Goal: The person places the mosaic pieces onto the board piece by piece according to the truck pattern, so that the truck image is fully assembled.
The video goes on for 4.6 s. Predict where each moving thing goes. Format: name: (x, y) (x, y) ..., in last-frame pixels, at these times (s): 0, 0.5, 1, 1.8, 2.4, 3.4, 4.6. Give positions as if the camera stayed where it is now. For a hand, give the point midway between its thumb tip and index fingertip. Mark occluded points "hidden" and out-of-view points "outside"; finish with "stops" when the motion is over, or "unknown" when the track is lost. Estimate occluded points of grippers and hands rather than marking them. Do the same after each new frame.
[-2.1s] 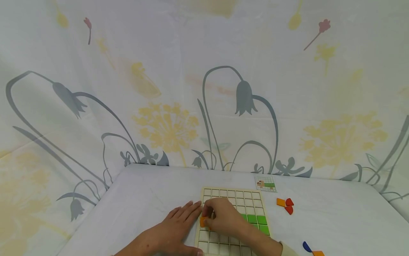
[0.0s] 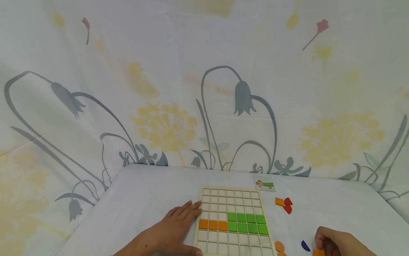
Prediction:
orange square tile: (318, 252) (288, 233) (248, 219) (222, 214) stops
orange square tile: (279, 202) (279, 202) (279, 202) (279, 202) (279, 202) (278, 200) (227, 200)
right hand: (314, 251) (288, 231) (248, 217) (224, 211) (233, 204) (278, 199) (229, 198)

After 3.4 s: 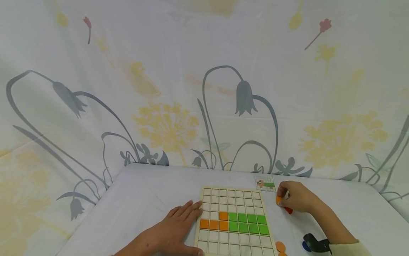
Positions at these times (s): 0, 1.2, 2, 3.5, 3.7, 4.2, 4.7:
orange square tile: (279, 201) (227, 200) (223, 207) stops
red quarter-circle tile: (289, 202) (289, 202) (289, 202) (290, 202) (291, 202) (261, 194) (230, 196)
right hand: (279, 200) (230, 198) (225, 203) (290, 202) (290, 201) (262, 192) (232, 195)

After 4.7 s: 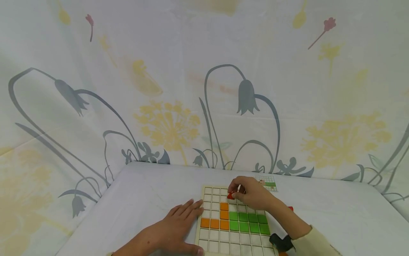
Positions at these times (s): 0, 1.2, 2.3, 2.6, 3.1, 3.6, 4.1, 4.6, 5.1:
red quarter-circle tile: (231, 196) (215, 207) stops
red quarter-circle tile: (291, 208) (291, 208) (289, 211) (274, 207) (234, 206) (211, 210) (206, 213) stops
right hand: (233, 194) (227, 199) (287, 210) (271, 205) (235, 205) (214, 207) (208, 209) (211, 208) (253, 209)

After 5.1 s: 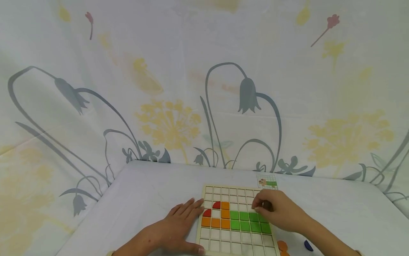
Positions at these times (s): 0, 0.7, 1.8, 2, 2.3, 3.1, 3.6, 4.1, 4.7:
blue semicircle tile: (308, 245) (308, 245) (268, 222) (250, 214) (230, 211) (214, 214) stops
right hand: (254, 208) (307, 237) (269, 221) (252, 214) (231, 210) (216, 214) (236, 209) (279, 236) (283, 241)

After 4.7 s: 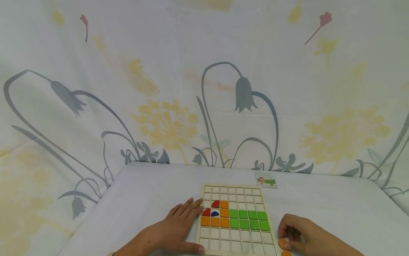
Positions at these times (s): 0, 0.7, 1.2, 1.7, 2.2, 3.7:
orange round tile: (284, 243) (270, 234) (256, 235) (256, 236) (256, 236) hidden
orange round tile: (286, 253) (286, 253) (286, 253) (286, 253) (286, 254) (214, 231)
right hand: (282, 239) (270, 231) (255, 230) (276, 241) (284, 252) (215, 227)

